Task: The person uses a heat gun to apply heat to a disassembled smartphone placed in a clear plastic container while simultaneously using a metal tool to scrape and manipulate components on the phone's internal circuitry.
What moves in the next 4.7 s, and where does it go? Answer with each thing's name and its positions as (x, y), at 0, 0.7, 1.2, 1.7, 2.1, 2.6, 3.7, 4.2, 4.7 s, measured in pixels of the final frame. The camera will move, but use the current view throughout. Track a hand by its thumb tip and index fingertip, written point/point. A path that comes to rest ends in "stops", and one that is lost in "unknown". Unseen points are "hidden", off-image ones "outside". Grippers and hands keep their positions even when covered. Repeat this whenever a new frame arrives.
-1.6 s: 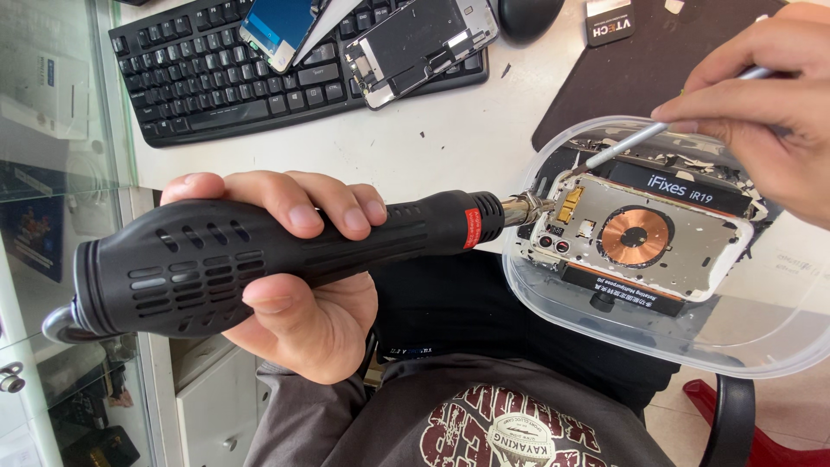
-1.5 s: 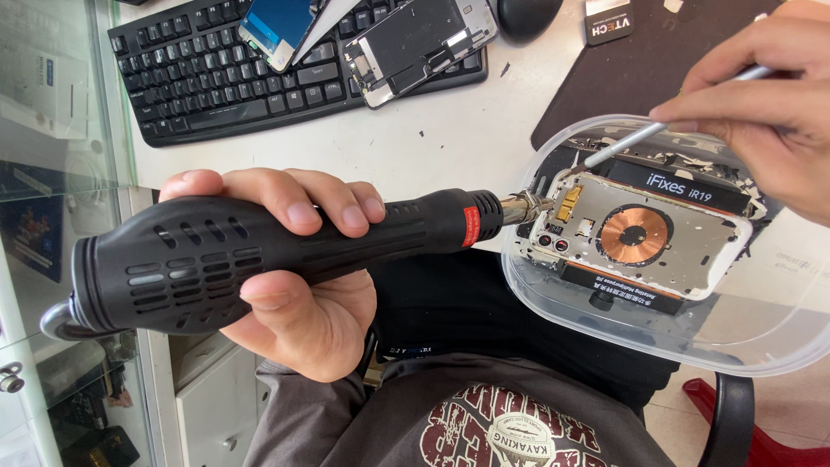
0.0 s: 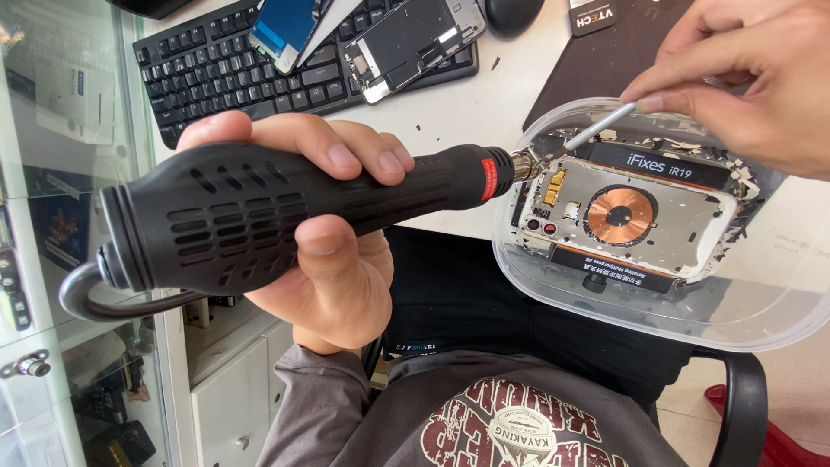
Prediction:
black heat gun: (309, 205) (293, 207) (288, 209) (291, 209) (290, 210) (287, 211) (288, 215) stops
silver metal scraper tool: (629, 110) (633, 122) (646, 124) (648, 125) (650, 124) (652, 127) (648, 144) (651, 152) (650, 160)
left hand: (317, 231)/(241, 132) (291, 233)/(227, 138) (285, 231)/(221, 136) (289, 234)/(226, 135) (283, 236)/(225, 137) (282, 237)/(222, 143) (281, 240)/(224, 146) (284, 238)/(226, 145) (291, 235)/(231, 143)
right hand: (653, 98)/(631, 92) (658, 111)/(637, 103) (670, 122)/(649, 109) (661, 129)/(638, 111) (669, 128)/(649, 113) (669, 130)/(653, 118) (666, 147)/(654, 131) (666, 154)/(654, 136) (653, 164)/(656, 146)

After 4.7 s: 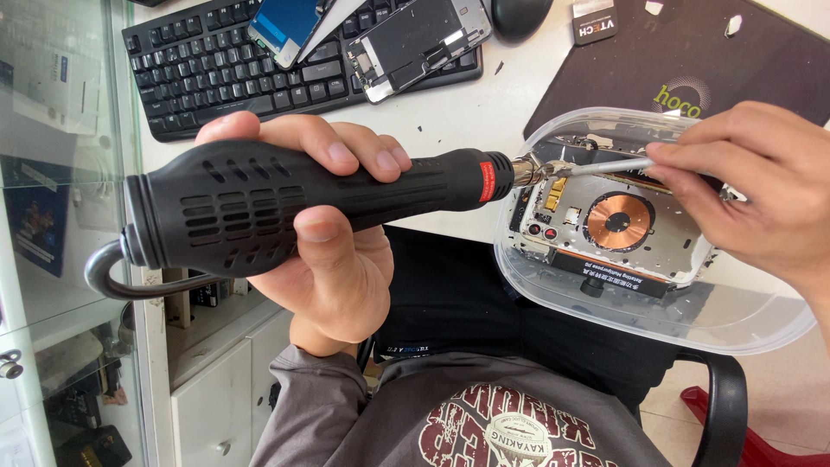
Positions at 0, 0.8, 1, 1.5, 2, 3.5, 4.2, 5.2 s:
black heat gun: (315, 200) (313, 200) (312, 199) (313, 198) (311, 200) (302, 214) (311, 208) (320, 215)
silver metal scraper tool: (652, 162) (649, 163) (651, 157) (648, 159) (644, 160) (603, 115) (615, 168) (551, 129)
left hand: (316, 220)/(252, 128) (311, 218)/(252, 131) (311, 220)/(251, 128) (306, 221)/(249, 128) (305, 221)/(248, 128) (296, 238)/(235, 145) (305, 229)/(248, 142) (312, 238)/(251, 153)
right hand: (655, 166)/(659, 149) (661, 166)/(659, 148) (664, 163)/(664, 144) (666, 162)/(658, 146) (662, 164)/(651, 146) (626, 107)/(613, 100) (647, 182)/(603, 167) (584, 94)/(553, 105)

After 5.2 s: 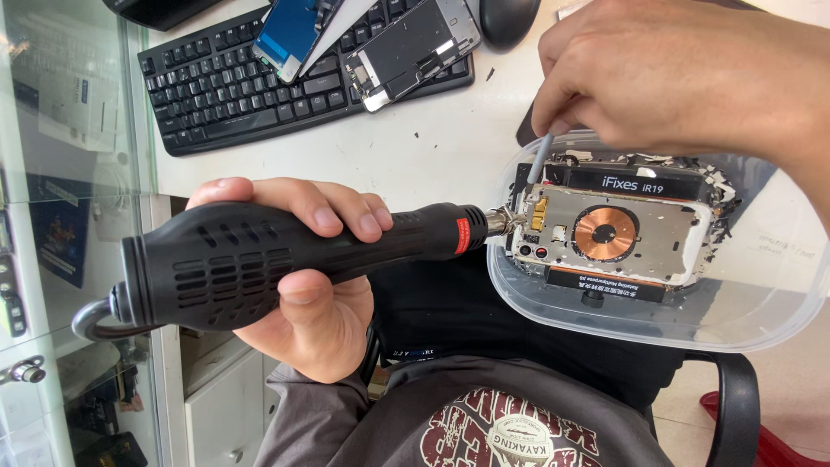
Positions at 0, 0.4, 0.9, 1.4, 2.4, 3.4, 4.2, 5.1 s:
silver metal scraper tool: (545, 145) (571, 156) (626, 201) (626, 210) (622, 226) (629, 227) (657, 199) (657, 138)
right hand: (576, 112)/(546, 121) (594, 144)/(585, 135) (632, 205)/(624, 190) (643, 221)/(633, 203) (630, 229)/(626, 210) (642, 231)/(640, 214) (670, 220)/(678, 185) (650, 135)/(671, 101)

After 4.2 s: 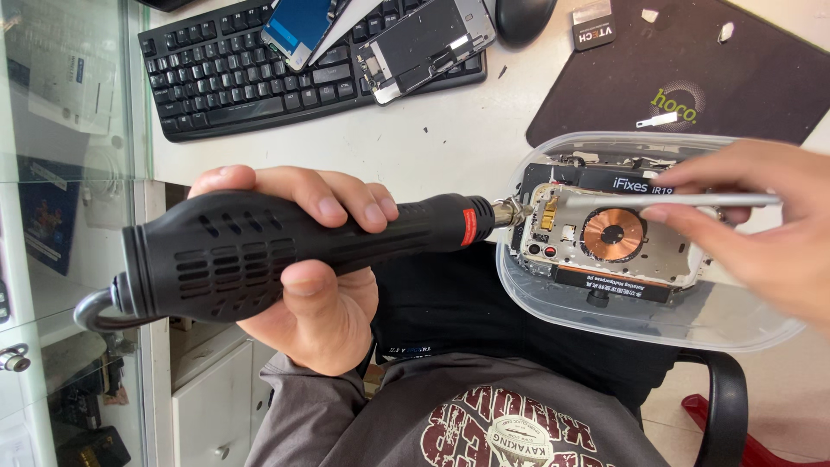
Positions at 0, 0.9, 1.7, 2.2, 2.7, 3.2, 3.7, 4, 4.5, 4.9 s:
silver metal scraper tool: (661, 200) (668, 138) (660, 180) (671, 190) (666, 191) (664, 193) (666, 198) (664, 198) (655, 197) (645, 174)
left hand: (297, 268)/(241, 181) (301, 267)/(242, 182) (301, 267)/(246, 180) (312, 268)/(252, 182) (311, 269)/(253, 182) (312, 263)/(256, 180) (317, 261)/(259, 180) (315, 261)/(257, 180) (311, 265)/(254, 183) (307, 266)/(250, 181)
right hand: (673, 221)/(683, 186) (660, 134)/(683, 101) (671, 173)/(699, 157) (681, 175)/(708, 162) (677, 181)/(707, 170) (675, 182)/(707, 176) (677, 187)/(705, 181) (678, 187)/(706, 181) (672, 192)/(694, 184) (654, 161)/(673, 153)

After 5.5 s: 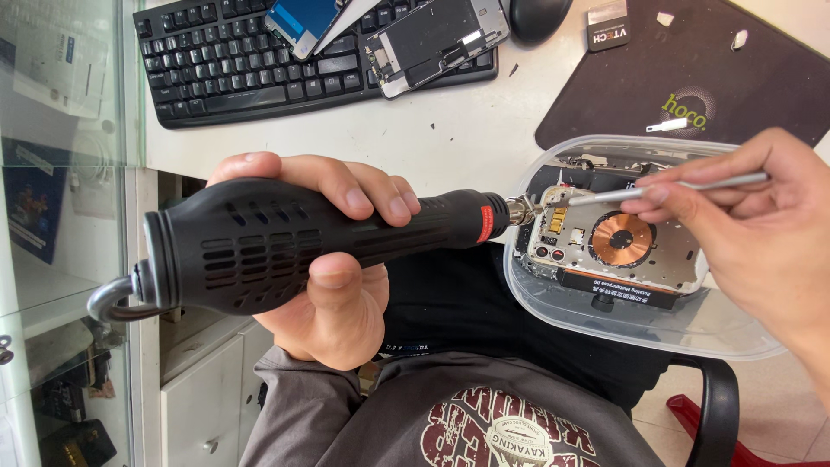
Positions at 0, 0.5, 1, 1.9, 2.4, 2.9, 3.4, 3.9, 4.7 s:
silver metal scraper tool: (659, 191) (656, 188) (656, 214) (647, 219) (644, 219) (642, 216) (642, 222) (644, 226) (636, 237)
right hand: (674, 180)/(701, 174) (670, 175)/(689, 175) (661, 216)/(669, 216) (659, 226)/(652, 214) (661, 228)/(656, 218) (658, 221)/(647, 210) (665, 228)/(659, 216) (662, 228)/(661, 217) (650, 241)/(646, 230)

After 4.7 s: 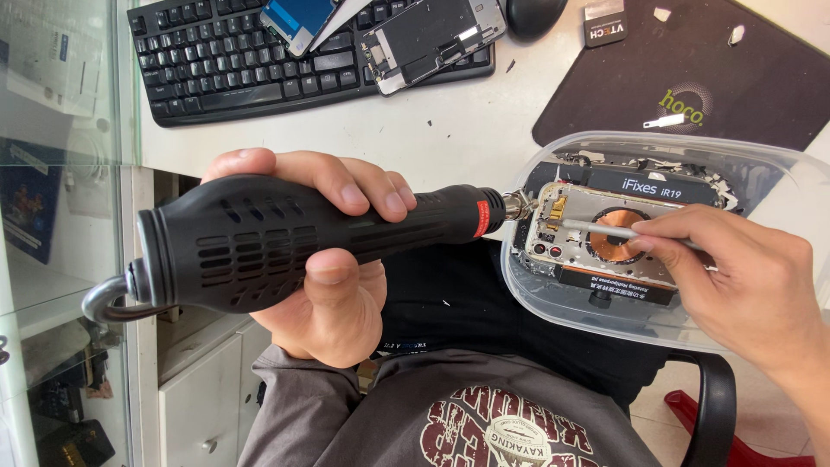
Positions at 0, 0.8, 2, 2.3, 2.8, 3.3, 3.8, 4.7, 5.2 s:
silver metal scraper tool: (633, 233) (629, 242) (633, 220) (636, 210) (617, 173) (605, 159) (591, 147) (587, 148) (606, 144)
left hand: (330, 253)/(265, 164) (337, 251)/(269, 164) (331, 258)/(266, 167) (331, 258)/(266, 167) (333, 256)/(268, 167) (330, 248)/(266, 162) (338, 261)/(268, 172) (352, 265)/(259, 177) (351, 258)/(261, 172)
right hand: (647, 237)/(643, 226) (646, 247)/(650, 236) (654, 227)/(648, 216) (663, 209)/(652, 204) (639, 164)/(624, 159) (619, 158)/(607, 147) (603, 149)/(595, 134) (602, 146)/(594, 134) (613, 139)/(602, 127)

